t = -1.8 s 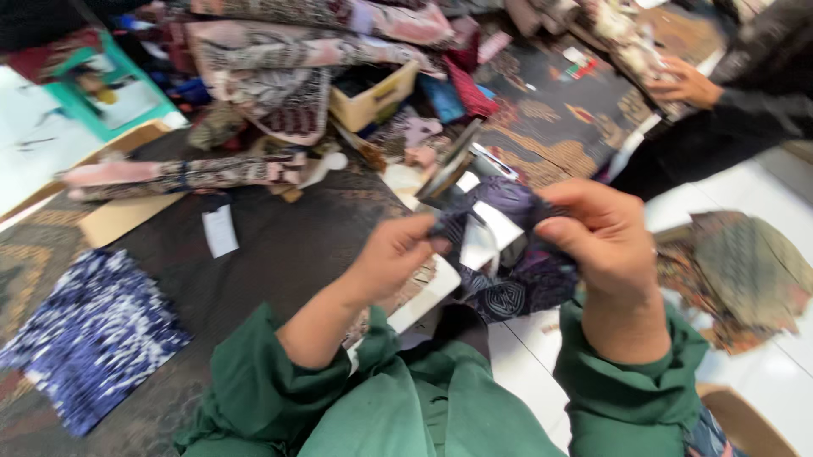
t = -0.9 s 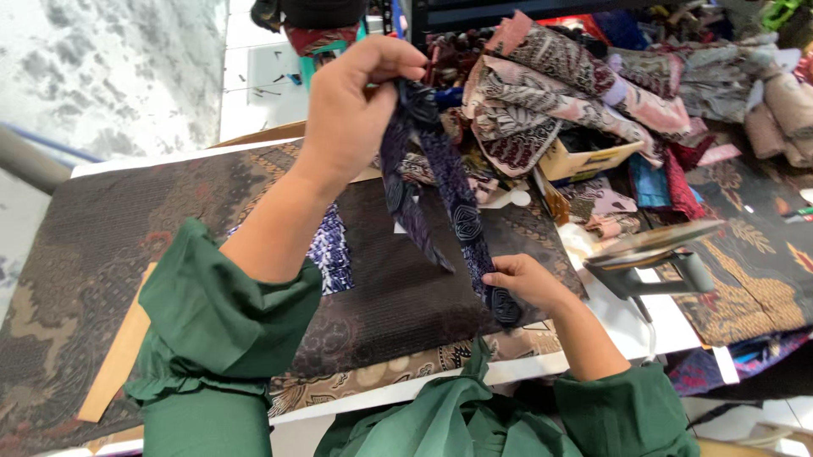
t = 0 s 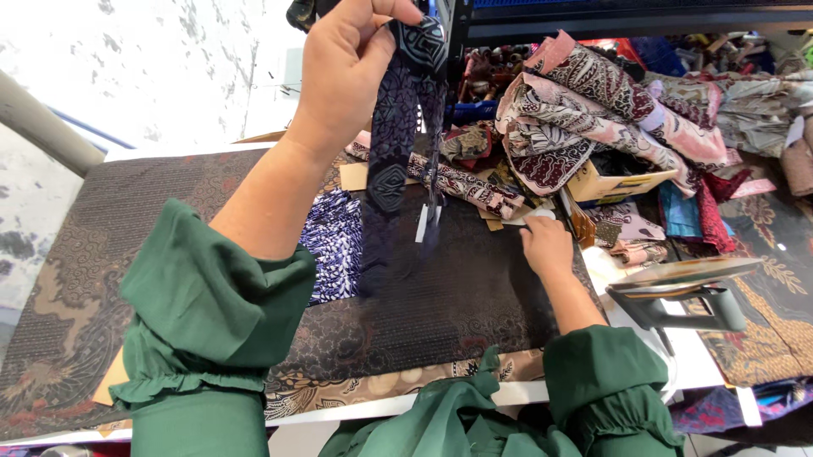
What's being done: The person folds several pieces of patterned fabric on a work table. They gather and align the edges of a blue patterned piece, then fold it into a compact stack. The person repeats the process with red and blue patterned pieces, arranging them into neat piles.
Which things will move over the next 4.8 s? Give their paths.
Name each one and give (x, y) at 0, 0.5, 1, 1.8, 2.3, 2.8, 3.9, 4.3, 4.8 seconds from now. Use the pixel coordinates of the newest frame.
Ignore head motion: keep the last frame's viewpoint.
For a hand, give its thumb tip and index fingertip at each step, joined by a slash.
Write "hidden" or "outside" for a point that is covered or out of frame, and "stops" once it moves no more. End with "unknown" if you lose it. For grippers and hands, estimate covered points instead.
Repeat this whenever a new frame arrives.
dark patterned fabric strip: (398, 140) (390, 195) (463, 233) (456, 189) (487, 315) (495, 305) (476, 319) (478, 321) (442, 302)
small thread snips: hidden hidden hidden outside (667, 324) (517, 308) (508, 334) (506, 335) (508, 376)
left hand: (386, 35)/(406, 26) (359, 101)/(381, 82) (468, 153)/(498, 142) (462, 103)/(457, 79) (495, 304)/(502, 281) (490, 302)/(489, 262) (479, 319)/(480, 309) (484, 326)/(482, 294) (492, 361)/(527, 326)
right hand: (522, 232)/(526, 220) (496, 224)/(513, 202) outside outside (509, 326)/(513, 316) (504, 320)/(503, 315) (528, 341)/(517, 365) (523, 342)/(513, 366) (527, 382)/(519, 402)

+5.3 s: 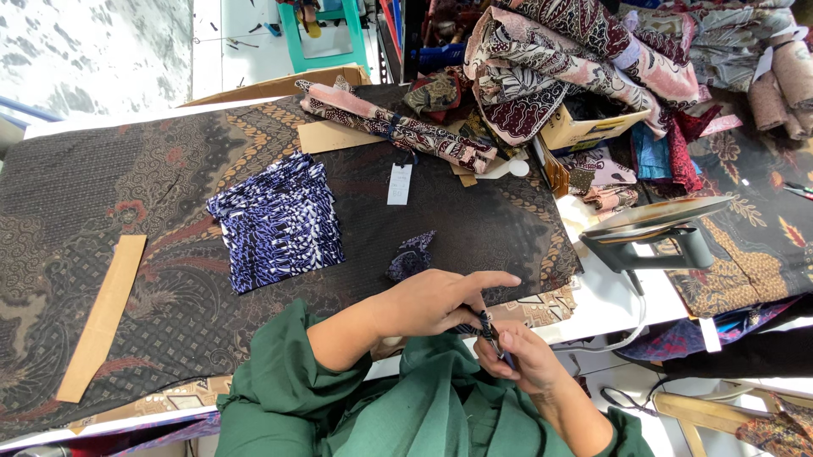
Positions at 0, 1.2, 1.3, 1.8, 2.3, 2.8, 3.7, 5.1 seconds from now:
dark patterned fabric strip: (414, 260) (416, 277) (403, 272) (398, 274) (404, 280) (411, 277) (414, 280) (447, 225)
dark patterned fabric offcut: hidden hidden hidden (417, 200) (508, 134) (482, 142) (520, 170) (520, 159)
small thread snips: (494, 338) (470, 239) (474, 214) (514, 184) (551, 156) (493, 162) (528, 170) (479, 326)
left hand: (475, 325)/(515, 277) (383, 244)/(398, 239) (365, 236)/(376, 228) (339, 233)/(343, 216) (379, 251)/(383, 241) (386, 254)/(396, 249) (401, 297)/(401, 263) (465, 282)/(468, 260)
right hand: (507, 333)/(500, 358) (454, 248)/(451, 252) (455, 228)/(453, 233) (447, 208)/(443, 203) (543, 154)/(556, 150) (499, 169)/(498, 150) (528, 169)/(538, 162) (474, 303)/(471, 316)

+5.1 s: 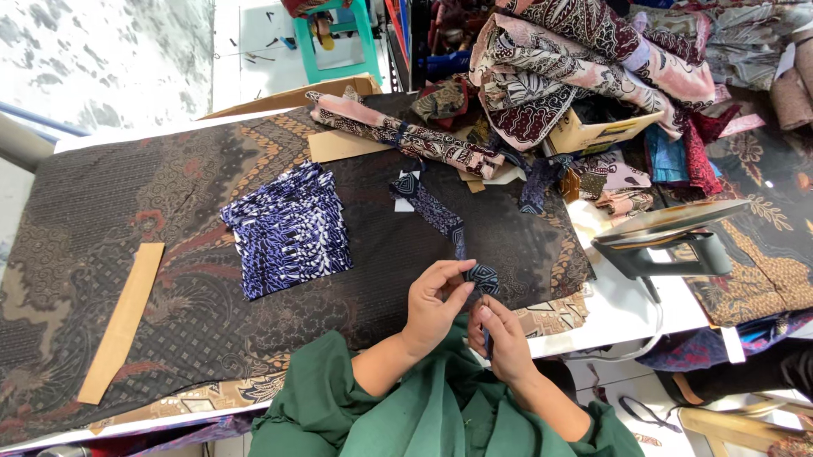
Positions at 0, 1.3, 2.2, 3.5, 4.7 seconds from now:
dark patterned fabric strip: (453, 231) (446, 218) (443, 227) (419, 295) (228, 325)
small thread snips: (486, 333) (539, 168) stops
left hand: (472, 288)/(474, 266) (445, 282)/(445, 251) (465, 283)/(459, 277) (397, 296)/(396, 292) (403, 317)/(405, 292)
right hand: (482, 309)/(479, 323) (532, 178)/(548, 147) (477, 285)/(478, 286) (428, 299)/(433, 293) (467, 138)/(469, 140)

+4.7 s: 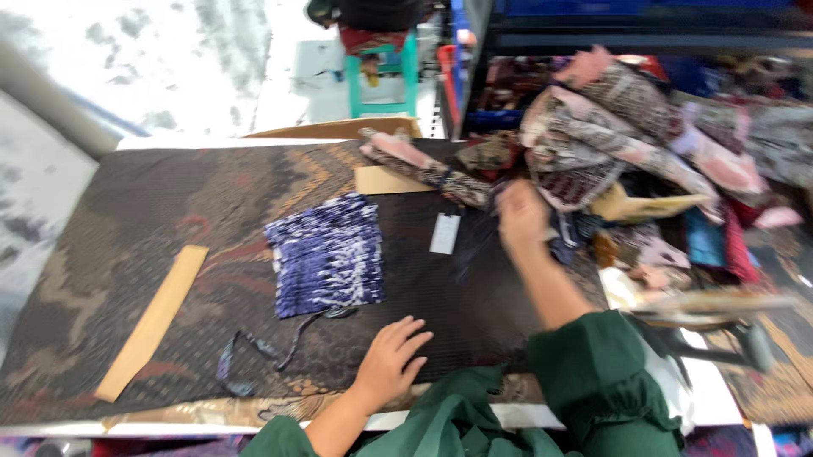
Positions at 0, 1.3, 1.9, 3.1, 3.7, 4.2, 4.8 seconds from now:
blue and white patterned fabric stack: (327, 256) (288, 259) (280, 281) (402, 284) (422, 294) (424, 315) (416, 309)
left hand: (422, 360)/(427, 335) (299, 306)/(291, 286) (297, 304)/(287, 288) (261, 306)/(246, 283) (409, 294)/(412, 277) (411, 302)/(414, 275) (416, 312)/(434, 298)
right hand: (504, 193)/(505, 195) (287, 232)/(299, 217) (318, 317)/(290, 246) (410, 290)/(411, 253) (434, 311)/(426, 272) (428, 337)/(441, 282) (445, 336)/(451, 303)

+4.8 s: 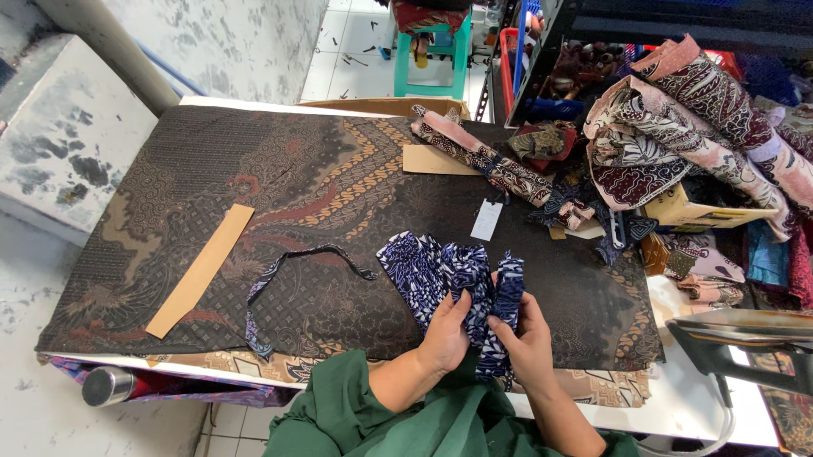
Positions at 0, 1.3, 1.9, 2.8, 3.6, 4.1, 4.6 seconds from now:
blue and white patterned fabric stack: (470, 289) (448, 305) (450, 305) (443, 289) (449, 287) (471, 316) (475, 321)
dark blue patterned fabric stack: (504, 311) (536, 290) (537, 288) (546, 301) stops
left hand: (464, 292)/(484, 282) (425, 273)/(448, 262) (429, 274)/(454, 264) (415, 289)/(463, 281) (451, 297)/(454, 284) (470, 307)/(467, 290) (473, 310)/(463, 281)
right hand: (491, 321)/(501, 289) (562, 289)/(562, 275) (538, 311)/(551, 281) (456, 322)/(463, 311) (466, 323)/(474, 307) (499, 310)/(489, 308) (497, 318)/(499, 320)

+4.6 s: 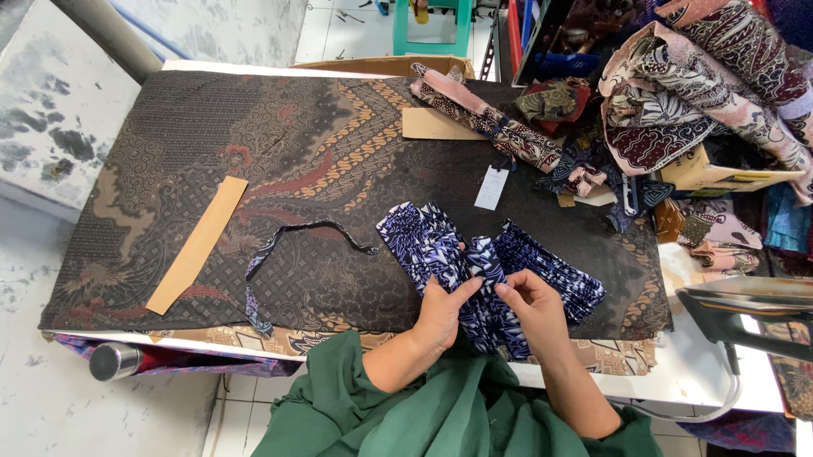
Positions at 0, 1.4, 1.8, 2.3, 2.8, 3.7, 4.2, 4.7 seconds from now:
blue and white patterned fabric stack: (478, 292) (483, 294) (480, 294) (479, 293) (480, 294) (455, 282) (435, 273) (432, 277)
left hand: (476, 281)/(465, 252) (485, 285)/(473, 255) (485, 284)/(473, 254) (487, 284)/(479, 264) (486, 286)/(477, 264) (444, 271)/(460, 254) (441, 279)/(425, 231) (454, 275)/(455, 260)
right hand: (500, 288)/(503, 290) (501, 293)/(506, 285) (509, 293)/(511, 287) (497, 288)/(503, 281) (501, 295)/(513, 272) (465, 317)/(491, 260) (555, 288)/(500, 270) (467, 343)/(480, 297)

